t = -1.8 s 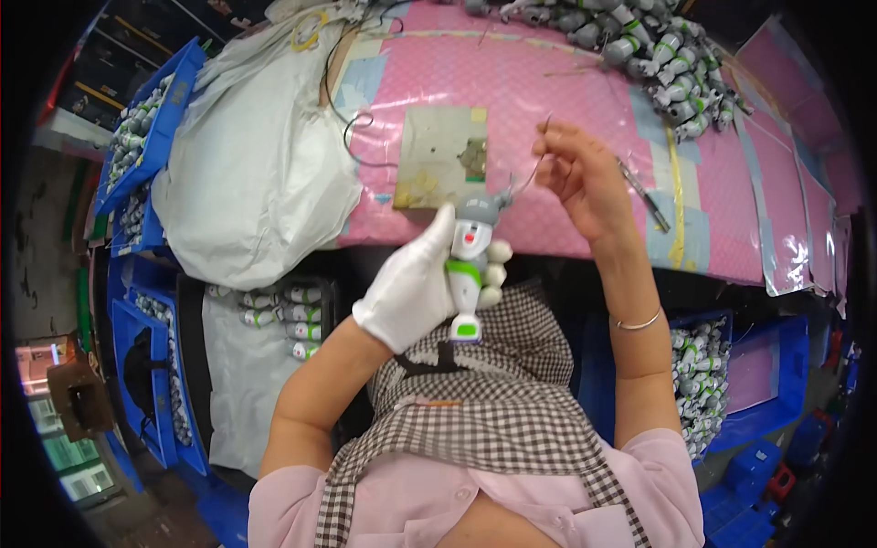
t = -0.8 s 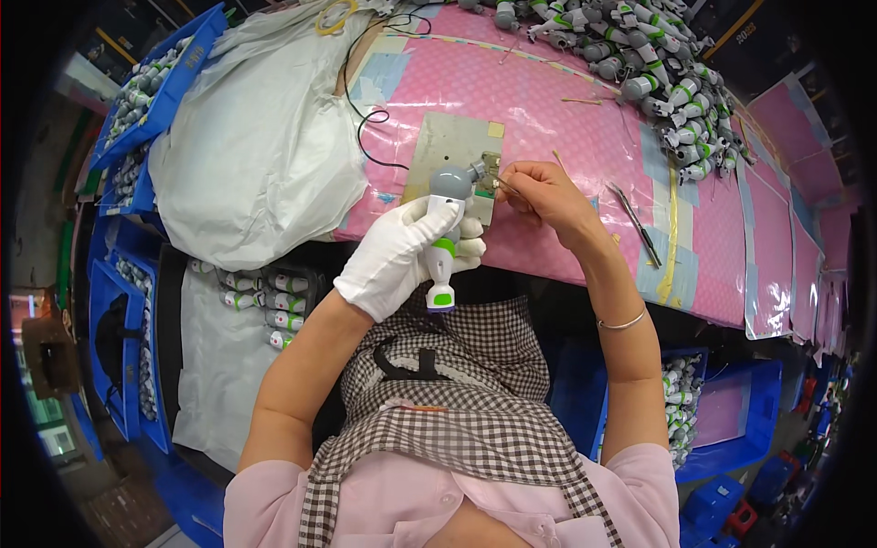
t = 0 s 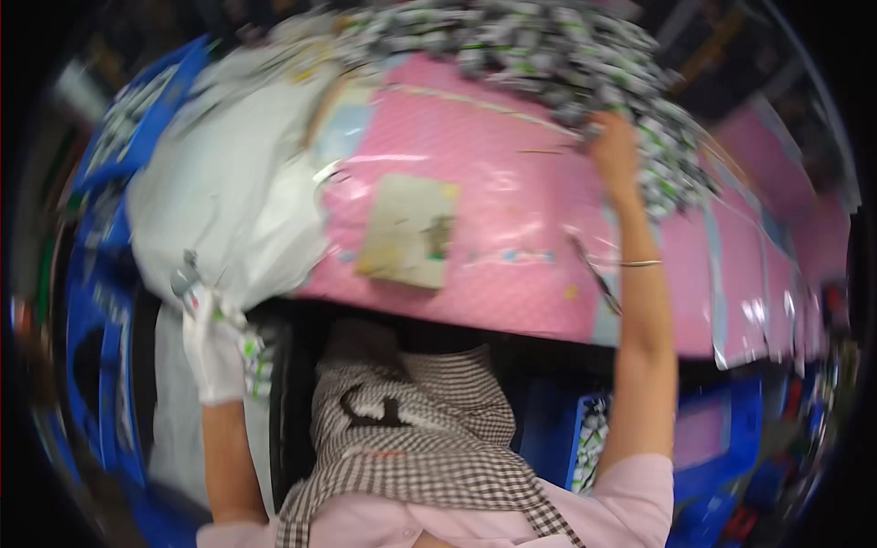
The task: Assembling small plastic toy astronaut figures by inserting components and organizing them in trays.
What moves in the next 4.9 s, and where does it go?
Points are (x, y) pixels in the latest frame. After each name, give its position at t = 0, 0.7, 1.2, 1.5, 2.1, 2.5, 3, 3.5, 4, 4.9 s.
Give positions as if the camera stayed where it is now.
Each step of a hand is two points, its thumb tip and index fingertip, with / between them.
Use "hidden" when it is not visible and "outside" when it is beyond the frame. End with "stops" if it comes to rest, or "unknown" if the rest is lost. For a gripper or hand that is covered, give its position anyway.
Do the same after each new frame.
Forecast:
white and green toy figure with gray cap: (206, 310) (214, 362) (209, 355) stops
white and green toy figure with gray cap: (598, 127) (550, 137) (392, 231) (379, 248) (392, 244) (394, 241) (397, 247) (399, 247) (404, 245) (414, 224)
thin wooden swab: (531, 222) (531, 222) (531, 222) (531, 222) (507, 197) (405, 234) (404, 223) (407, 226) (442, 225) (424, 234)
left hand: (216, 295)/(225, 293) (212, 341)/(215, 345) (197, 323)/(181, 323) (389, 240)/(395, 228) (363, 194)/(408, 207) (368, 197)/(406, 220) (375, 197)/(410, 229) (376, 198)/(414, 229) (382, 201)/(413, 219) (397, 186)/(422, 196)
right hand: (590, 138)/(585, 123) (546, 148)/(552, 114) (387, 265)/(405, 216) (388, 289)/(419, 247) (510, 209)/(512, 208) (423, 245)/(408, 239) (430, 231)/(420, 223) (434, 233)/(422, 227) (459, 232)/(452, 222) (452, 240)/(433, 230)

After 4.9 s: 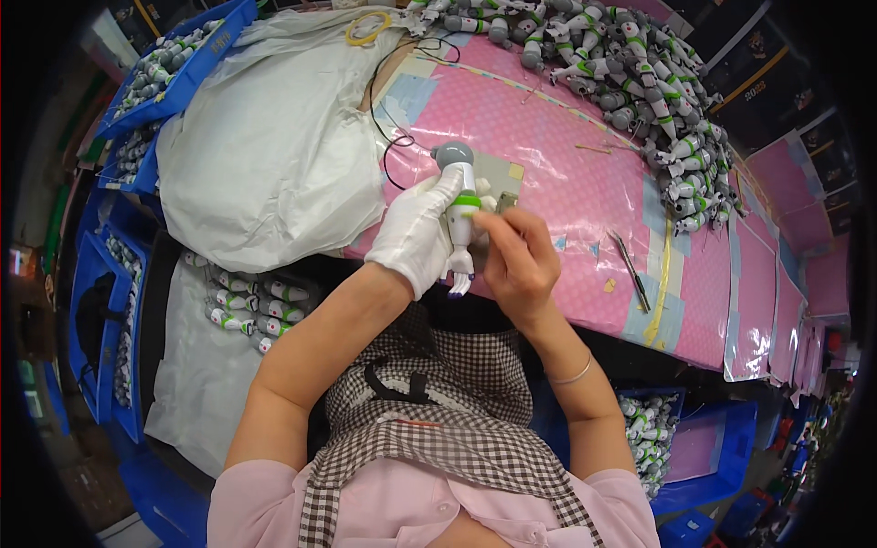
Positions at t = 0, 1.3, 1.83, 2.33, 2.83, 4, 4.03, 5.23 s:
white and green toy figure with gray cap: (462, 205) (461, 207) (451, 227) (459, 228) (463, 230) (426, 231) (422, 232) (459, 291)
thin wooden swab: (474, 216) (472, 222) (481, 182) (470, 189) (473, 185) (525, 199) (523, 199) hidden
left hand: (450, 167)/(472, 179) (455, 172)/(478, 186) (434, 181)/(475, 200) (448, 180)/(477, 213) (451, 180)/(480, 216) (402, 167)/(477, 187) (399, 166)/(474, 186) (458, 238)/(494, 260)
right hand: (498, 225)/(483, 213) (490, 244)/(483, 218) (504, 194)/(497, 181) (499, 212)/(483, 187) (499, 213)/(485, 185) (532, 213)/(529, 200) (532, 214)/(529, 201) (554, 184)/(530, 179)

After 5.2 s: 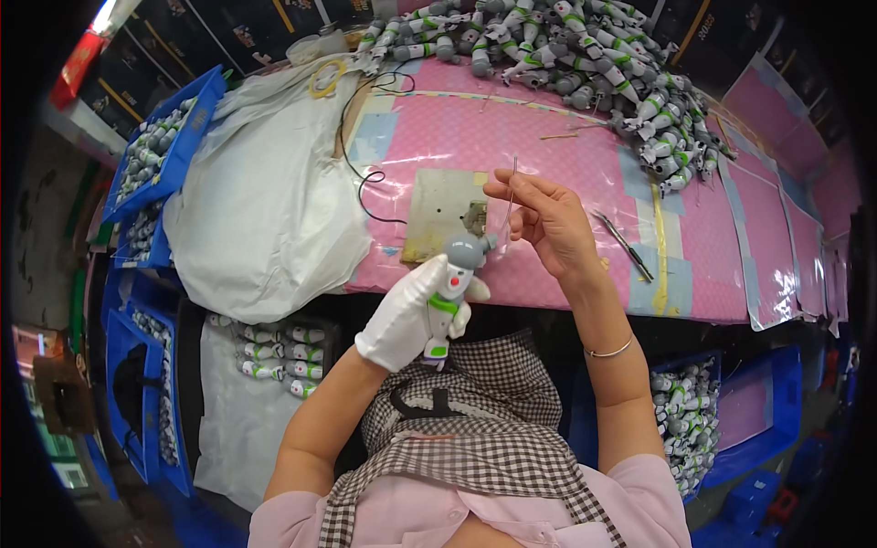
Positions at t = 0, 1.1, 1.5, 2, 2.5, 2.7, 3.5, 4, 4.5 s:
white and green toy figure with gray cap: (447, 299) (441, 282) (438, 281) (325, 298) (287, 398) (301, 393) (318, 375) (238, 385) (236, 406)
left hand: (433, 250)/(476, 264) (450, 252)/(463, 262) (444, 243)/(463, 254) (301, 277)/(329, 248) (218, 383)/(251, 348) (204, 393)/(244, 357) (316, 400)/(315, 370) (273, 390)/(259, 380) (248, 410)/(238, 409)
right hand: (517, 178)/(496, 180) (495, 228)/(501, 233) (500, 222)/(502, 235) (339, 382)/(324, 358) (340, 473)/(334, 440) (344, 470)/(348, 431) (362, 304)/(345, 305) (298, 356)/(284, 312) (412, 308)/(401, 302)

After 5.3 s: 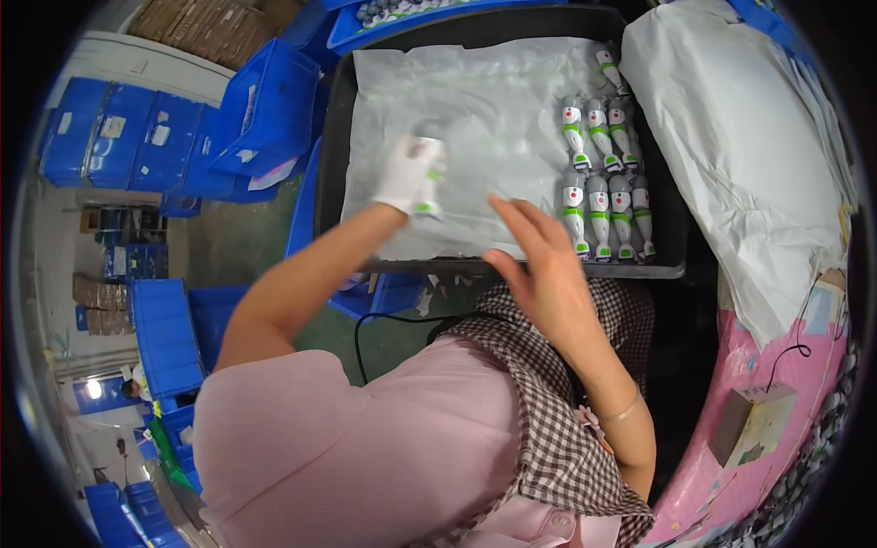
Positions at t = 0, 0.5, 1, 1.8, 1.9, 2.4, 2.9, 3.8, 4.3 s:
white and green toy figure with gray cap: (428, 170) (374, 214) hidden hidden hidden hidden hidden hidden hidden
white and green toy figure with gray cap: hidden hidden hidden hidden hidden (784, 463) (700, 464) (730, 466) (736, 459)
left hand: (440, 147)/(433, 140) (381, 195)/(365, 189) (364, 194)/(354, 182) unknown
right hand: (501, 254)/(506, 203) (687, 394)/(700, 369) (802, 458)/(807, 454) unknown

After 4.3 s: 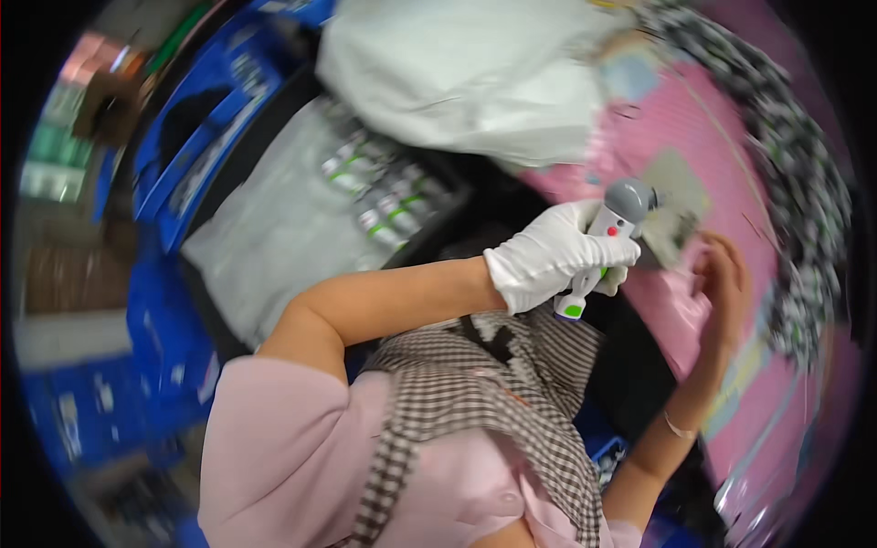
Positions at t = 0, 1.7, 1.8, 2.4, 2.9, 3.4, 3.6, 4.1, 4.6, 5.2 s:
white and green toy figure with gray cap: (602, 251) hidden hidden hidden (362, 240) stops
white and green toy figure with gray cap: hidden (683, 167) (674, 176) (640, 189) (613, 256) (590, 292) (616, 244) (623, 251) (626, 256) (445, 169)
white and green toy figure with gray cap: hidden (735, 120) (735, 120) (735, 120) (735, 120) (735, 120) (735, 120) (735, 120) (735, 120) (711, 113)
left hand: (636, 248)/(627, 243) (641, 92)/(651, 106) (673, 105)/(683, 124) (602, 90)/(650, 123) (629, 164)/(664, 235) (617, 310)/(613, 291) (647, 244)/(640, 240) (654, 230)/(652, 244) (655, 235)/(653, 249) (408, 117)/(475, 128)
right hand: (713, 245)/(699, 232) (722, 180)/(709, 141) (719, 182)/(709, 141) (606, 287)/(644, 248) (702, 245)/(687, 225) (689, 245)/(674, 237) (675, 236)/(667, 235) (677, 233)/(667, 248) (685, 228)/(680, 245) (722, 133)/(721, 113)

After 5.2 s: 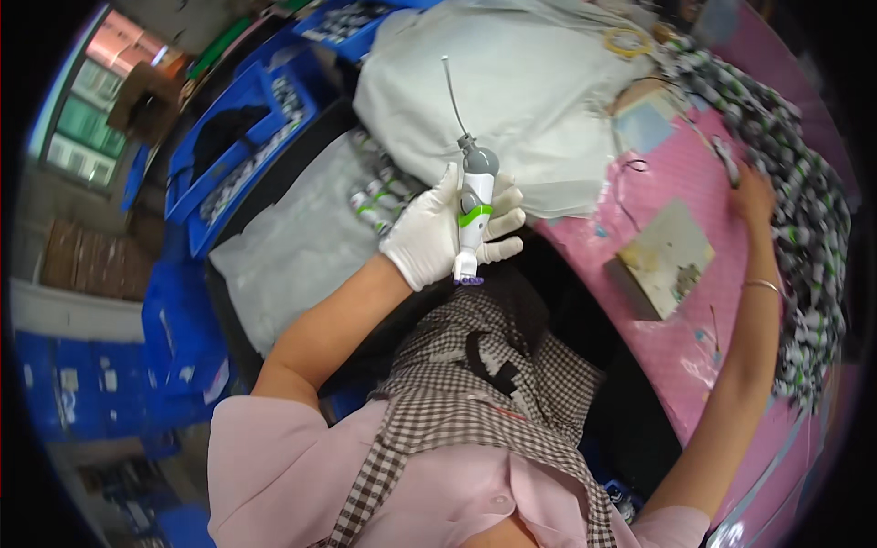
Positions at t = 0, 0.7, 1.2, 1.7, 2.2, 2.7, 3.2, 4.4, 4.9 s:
white and green toy figure with gray cap: (474, 214) (346, 265) (405, 219) (617, 237) (643, 235) (640, 231) (639, 233) (354, 268) (379, 299)
white and green toy figure with gray cap: (729, 166) (747, 208) (755, 260) (762, 261) (762, 261) (762, 261) (762, 261) (768, 254) (788, 274)
thin wooden swab: (714, 326) (714, 326) (714, 326) (712, 320) (660, 255) (661, 245) (656, 248) hidden (706, 317)
left hand: (445, 162)/(505, 178) (342, 253)/(347, 252) (371, 175)/(431, 178) (625, 203)/(634, 210) (648, 194)/(667, 217) (641, 191)/(664, 210) (644, 191)/(667, 213) (354, 245)/(350, 249) (384, 274)/(375, 288)
right hand: (739, 186)/(739, 165) (776, 207)/(771, 190) (768, 290)/(773, 263) (716, 330)/(718, 329) (659, 271)/(662, 258) (660, 267)/(664, 256) (661, 266)/(664, 255) (746, 252)/(781, 249) (788, 271)/(785, 260)

